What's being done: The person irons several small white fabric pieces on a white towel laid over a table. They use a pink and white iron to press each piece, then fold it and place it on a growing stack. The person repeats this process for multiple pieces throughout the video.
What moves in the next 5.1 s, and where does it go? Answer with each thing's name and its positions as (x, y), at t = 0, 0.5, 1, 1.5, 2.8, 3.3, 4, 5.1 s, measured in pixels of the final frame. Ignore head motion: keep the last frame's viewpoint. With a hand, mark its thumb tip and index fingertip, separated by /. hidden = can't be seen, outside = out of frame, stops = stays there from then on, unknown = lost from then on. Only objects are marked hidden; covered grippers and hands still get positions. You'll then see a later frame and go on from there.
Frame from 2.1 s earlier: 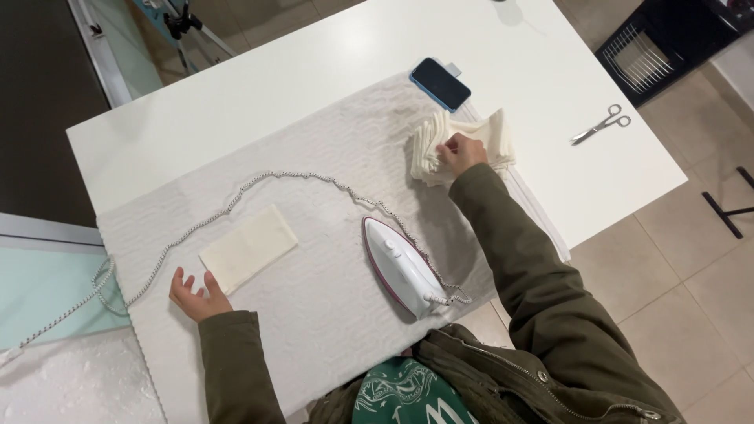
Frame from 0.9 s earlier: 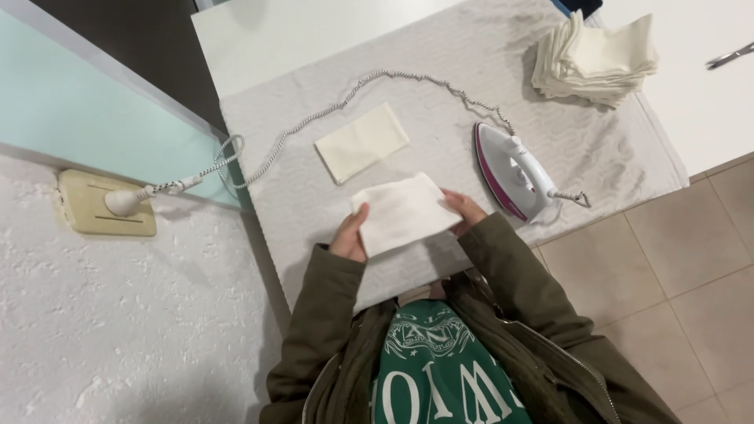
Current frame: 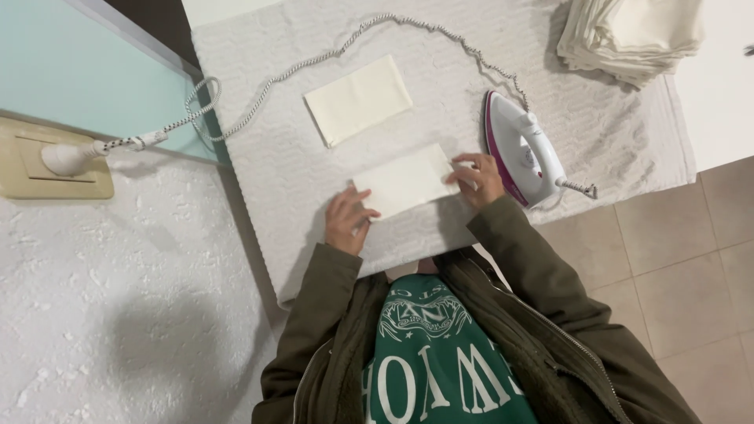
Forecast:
pink and white iron: (523, 148) (523, 148) (523, 148) (521, 145) (404, 186) (395, 185) (392, 192) (379, 175)
small white fabric piece: (404, 181) (413, 182) (411, 185) (423, 184) stops
left hand: (366, 220)/(373, 218) (381, 215)/(378, 205) (394, 223)/(384, 218) (384, 219)/(367, 210) (362, 218)/(362, 205) (358, 223)/(353, 203) (356, 221)/(341, 193) (316, 197)/(295, 173)
right hand: (456, 182)/(448, 180) (447, 188)/(444, 182) (456, 204)/(446, 195) (540, 143)/(555, 123) (397, 186)/(419, 186) (391, 190)/(412, 188) (382, 190)/(405, 187) (369, 187)/(396, 179)

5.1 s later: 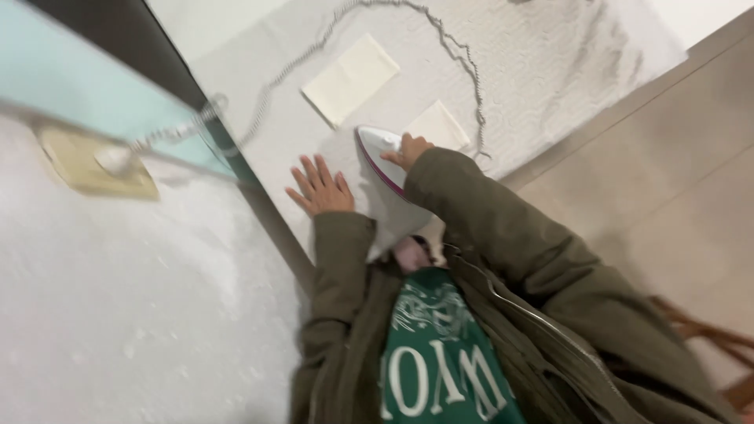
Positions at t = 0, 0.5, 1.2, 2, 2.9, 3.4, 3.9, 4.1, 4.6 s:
pink and white iron: (391, 160) (395, 172) (397, 169) (405, 188) (403, 173) (409, 167) (415, 161) (408, 153) (418, 161)
left hand: (341, 178)/(318, 161) (344, 183)/(323, 163) (344, 181)/(323, 161) (344, 181)/(324, 161) (343, 179)/(322, 159) (356, 183)/(336, 162) (400, 192)/(385, 164) stops
right hand: (386, 163)/(409, 153) (413, 193)/(402, 140) (396, 162)/(398, 143) (403, 175)/(406, 153) (400, 162)/(405, 143) (409, 159)/(415, 139) (415, 151)/(422, 132) (411, 143)/(418, 125) (417, 144)/(421, 125)

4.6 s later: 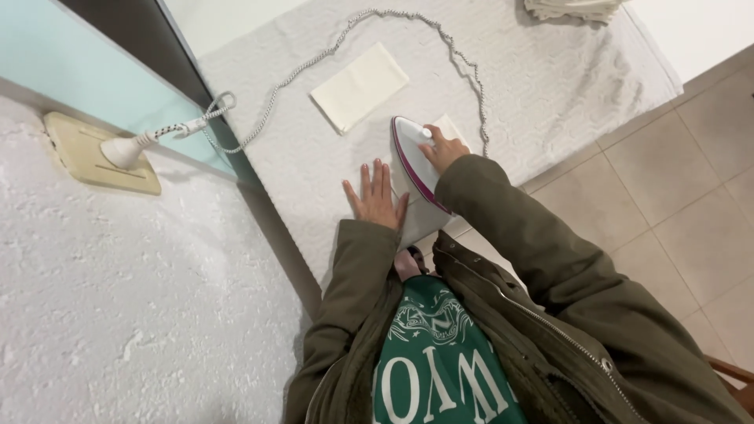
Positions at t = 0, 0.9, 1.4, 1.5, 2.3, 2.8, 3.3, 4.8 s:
pink and white iron: (421, 161) (430, 152) (429, 138) (435, 141) (461, 138) (456, 117) (472, 130) (459, 131)
left hand: (406, 193)/(382, 164) (409, 195)/(387, 165) (410, 193)/(387, 163) (409, 193)/(387, 164) (437, 154)/(425, 124) (442, 154)/(433, 125) (440, 156)/(433, 126) (393, 176)/(377, 150)
right hand: (420, 144)/(425, 124) (431, 139)/(439, 119) (432, 123)/(439, 108) (435, 127)/(443, 110) (464, 125)/(470, 105) (462, 107)/(468, 89) (476, 114)/(481, 96) (463, 121)/(465, 97)

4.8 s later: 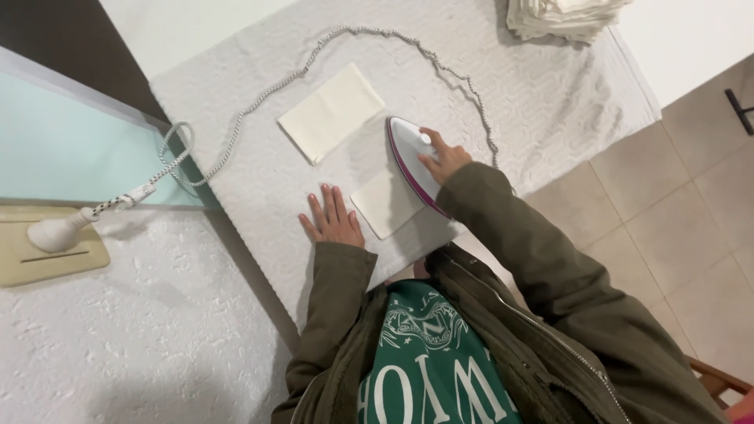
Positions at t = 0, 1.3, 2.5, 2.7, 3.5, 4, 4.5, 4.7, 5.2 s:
pink and white iron: (418, 163) (380, 188) (368, 195) (374, 203) (372, 191) (381, 189) (374, 174) (382, 184) (396, 177)
left hand: (351, 211)/(334, 186) (347, 212)/(326, 186) (345, 214)/(329, 187) (344, 214)/(329, 186) (345, 216)/(330, 188) (344, 215)/(328, 188) (363, 212)/(347, 186) (365, 215)/(347, 187) (368, 216)/(352, 188)
right hand: (422, 153)/(424, 126) (380, 187)/(380, 157) (372, 197)/(375, 168) (376, 202)/(379, 173) (377, 194)/(381, 167) (382, 188)/(385, 161) (378, 175)/(383, 149) (382, 177)/(386, 147) (398, 171)/(403, 145)

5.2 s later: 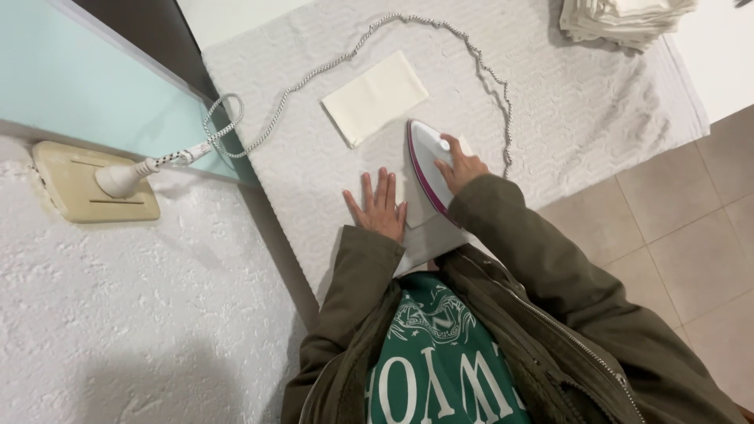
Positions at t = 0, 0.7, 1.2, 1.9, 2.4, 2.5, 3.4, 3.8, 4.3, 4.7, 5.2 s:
pink and white iron: (435, 165) (448, 160) (461, 147) (478, 152) (515, 130) (524, 129) (524, 129) (524, 129) (516, 128) (443, 154) (431, 169)
small white fabric piece: (416, 200) (416, 200) (416, 200) (416, 200) (416, 200) (416, 200) (437, 170) (459, 134) (477, 136) stops
left hand: (403, 203)/(390, 173) (400, 201)/(386, 172) (401, 201)/(386, 171) (399, 199)/(384, 169) (395, 191)/(379, 174) (395, 193)/(385, 189) (387, 174)/(387, 167) (393, 189)/(401, 183) (392, 175)/(381, 158) (388, 176)/(377, 177) (379, 175)/(366, 163)
right hand: (437, 159)/(444, 134) (451, 154)/(458, 131) (463, 138)/(474, 117) (481, 141)/(493, 118) (488, 125)/(494, 91) (452, 144)/(443, 125) (435, 154)/(419, 143) (473, 149)/(463, 146) (514, 121)/(529, 122) (441, 150)/(459, 148) (431, 169)/(448, 163)

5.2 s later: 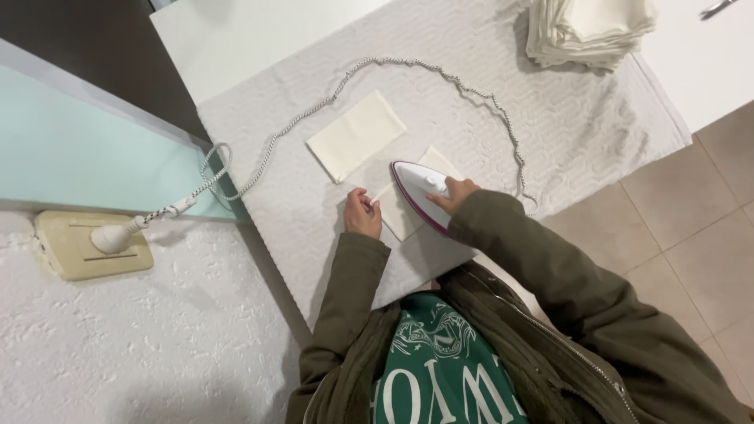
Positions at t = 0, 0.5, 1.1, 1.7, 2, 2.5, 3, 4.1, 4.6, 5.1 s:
pink and white iron: (426, 196) (412, 200) (402, 204) (400, 212) (406, 202) (428, 206) (439, 200) (447, 179) (494, 135) (503, 131)
small white fabric piece: (405, 205) (405, 205) (405, 205) (405, 205) (405, 205) (405, 205) (405, 205) (405, 205) (426, 166) (457, 144)
left hand: (378, 203)/(365, 192) (372, 216)/(368, 202) (367, 224)/(364, 209) (366, 226)/(365, 211) (367, 225)/(366, 210) (373, 227)/(387, 203) (372, 227)/(387, 203) (375, 221)/(386, 199) (388, 190)/(373, 184) (431, 154)/(429, 147)
right hand: (427, 195)/(445, 189) (414, 202)/(433, 195) (404, 207)/(424, 202) (403, 216)/(425, 210) (409, 208)/(430, 205) (429, 208)/(450, 203) (440, 202)/(458, 203) (446, 174)/(469, 175) (493, 125)/(519, 121) (475, 140)/(471, 134)

